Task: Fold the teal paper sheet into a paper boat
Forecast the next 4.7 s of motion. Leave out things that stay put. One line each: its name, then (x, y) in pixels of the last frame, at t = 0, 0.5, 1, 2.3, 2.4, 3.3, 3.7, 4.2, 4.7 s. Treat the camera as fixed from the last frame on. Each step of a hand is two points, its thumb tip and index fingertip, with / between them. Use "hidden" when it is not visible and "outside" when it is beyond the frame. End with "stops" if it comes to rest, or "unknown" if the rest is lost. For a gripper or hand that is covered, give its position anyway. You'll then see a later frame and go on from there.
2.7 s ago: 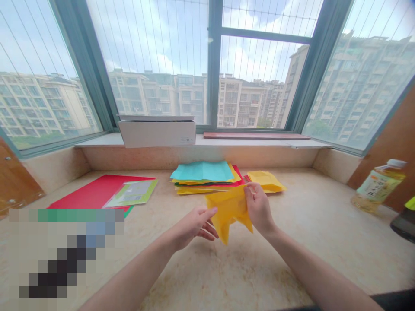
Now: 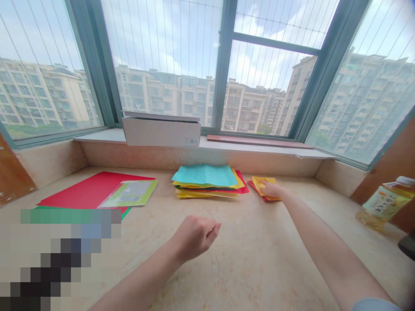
folded yellow paper: (265, 185) (271, 185) stops
teal paper sheet: (205, 175) (205, 175) (205, 175) (205, 175) (205, 175) (205, 175) (205, 175) (203, 177) (236, 175)
left hand: (219, 226)/(208, 241) (218, 228)/(208, 242) (210, 219)/(201, 233) (176, 202)/(175, 213) (177, 202)/(176, 214) (202, 207)/(195, 219) (198, 199)/(189, 213) (200, 201)/(193, 214) (209, 204)/(208, 188)
right hand: (258, 186)/(260, 182) (256, 185)/(259, 181) (258, 180)/(256, 178) (275, 207)/(267, 208) (274, 208)/(267, 208) (237, 193)/(234, 181) (230, 193)/(227, 188) (229, 191)/(226, 186) (259, 192)/(258, 185)

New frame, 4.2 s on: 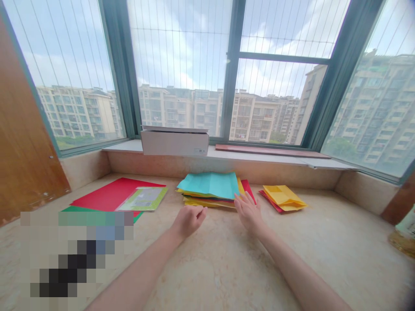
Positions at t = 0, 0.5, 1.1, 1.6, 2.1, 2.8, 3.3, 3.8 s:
teal paper sheet: (209, 185) (238, 185) (211, 196) (230, 216) (230, 217) (234, 214) (234, 203) (231, 199)
left hand: (206, 209)/(199, 222) (214, 213)/(214, 196) (206, 199)/(207, 195) (218, 211)/(225, 210) (218, 208)/(223, 209) (216, 208)/(213, 193) (215, 207)/(217, 206) (214, 212)/(213, 211)
right hand: (236, 201)/(233, 195) (264, 203)/(263, 195) (235, 216)/(235, 211) (243, 209)/(238, 201) (243, 210)/(235, 207) (249, 203)/(240, 202) (250, 204)/(244, 205) (250, 207)/(247, 207)

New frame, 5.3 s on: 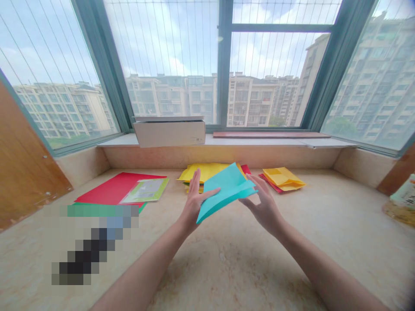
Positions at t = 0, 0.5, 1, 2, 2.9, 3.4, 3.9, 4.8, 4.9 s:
teal paper sheet: (226, 190) (229, 198) (231, 205) (228, 197) (227, 196) (224, 197) (230, 211) (226, 190) (226, 190)
left hand: (215, 196)/(218, 191) (219, 201)/(220, 197) (220, 199)/(224, 193) (221, 195)/(218, 185) (220, 195)/(224, 200) (217, 191)/(214, 199) (217, 193)/(218, 204) (215, 191)/(216, 205) (214, 190)/(214, 204)
right hand: (242, 197)/(246, 177) (242, 197)/(241, 182) (245, 199)/(237, 189) (254, 184)/(243, 178) (244, 193)/(245, 207) (241, 195)/(243, 213) (245, 193)/(251, 208) (247, 188)/(244, 202) (249, 187)/(244, 202)

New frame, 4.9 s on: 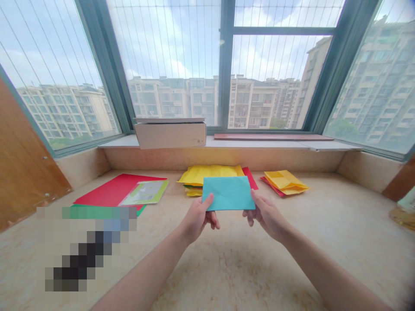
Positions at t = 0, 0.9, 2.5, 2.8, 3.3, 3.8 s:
teal paper sheet: (228, 194) (223, 190) (222, 204) (225, 197) (234, 215) (233, 227)
right hand: (251, 191)/(246, 206) (244, 196)/(242, 207) (227, 225)/(225, 199) (237, 209)/(234, 194) (252, 195)/(245, 190) (242, 206)/(240, 202)

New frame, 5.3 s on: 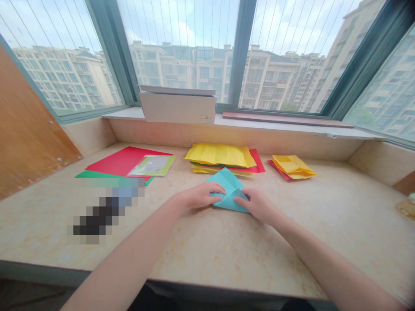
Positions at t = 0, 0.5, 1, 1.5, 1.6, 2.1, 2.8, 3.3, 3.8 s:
teal paper sheet: (228, 190) (227, 190) (228, 190) (232, 191) (233, 194) (237, 192) (240, 168) (235, 178) (238, 196)
left hand: (222, 202)/(228, 198) (222, 204)/(230, 195) (226, 206)/(231, 199) (226, 207)/(229, 201) (227, 208)/(228, 205) (227, 204)/(230, 181) (217, 165)/(223, 167) (217, 165)/(218, 172) (224, 177)/(225, 182)
right hand: (235, 198)/(244, 206) (236, 200)/(240, 201) (236, 200)/(234, 191) (239, 199)/(243, 184) (241, 200)/(241, 188) (243, 193)/(240, 195) (237, 191)/(241, 200) (261, 189)/(251, 205) (253, 176)/(243, 178)

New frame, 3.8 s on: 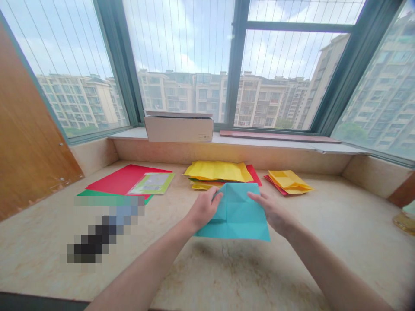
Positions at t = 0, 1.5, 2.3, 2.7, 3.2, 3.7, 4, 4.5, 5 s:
teal paper sheet: (236, 213) (224, 227) (226, 229) (228, 228) (231, 213) (232, 200) (231, 194) (234, 197) (231, 217)
left hand: (222, 194)/(224, 198) (229, 197)/(229, 202) (232, 199)/(227, 207) (230, 200)/(227, 203) (228, 205)/(226, 203) (224, 201)/(226, 199) (218, 198)/(228, 194) (220, 197)/(227, 183) (226, 220)/(231, 207)
right hand: (249, 193)/(241, 195) (250, 218)/(227, 205) (235, 221)/(233, 191) (237, 213)/(239, 221) (241, 202)/(237, 208) (245, 198)/(241, 199) (247, 199)/(240, 194) (247, 196)/(243, 194) (243, 210)/(238, 200)

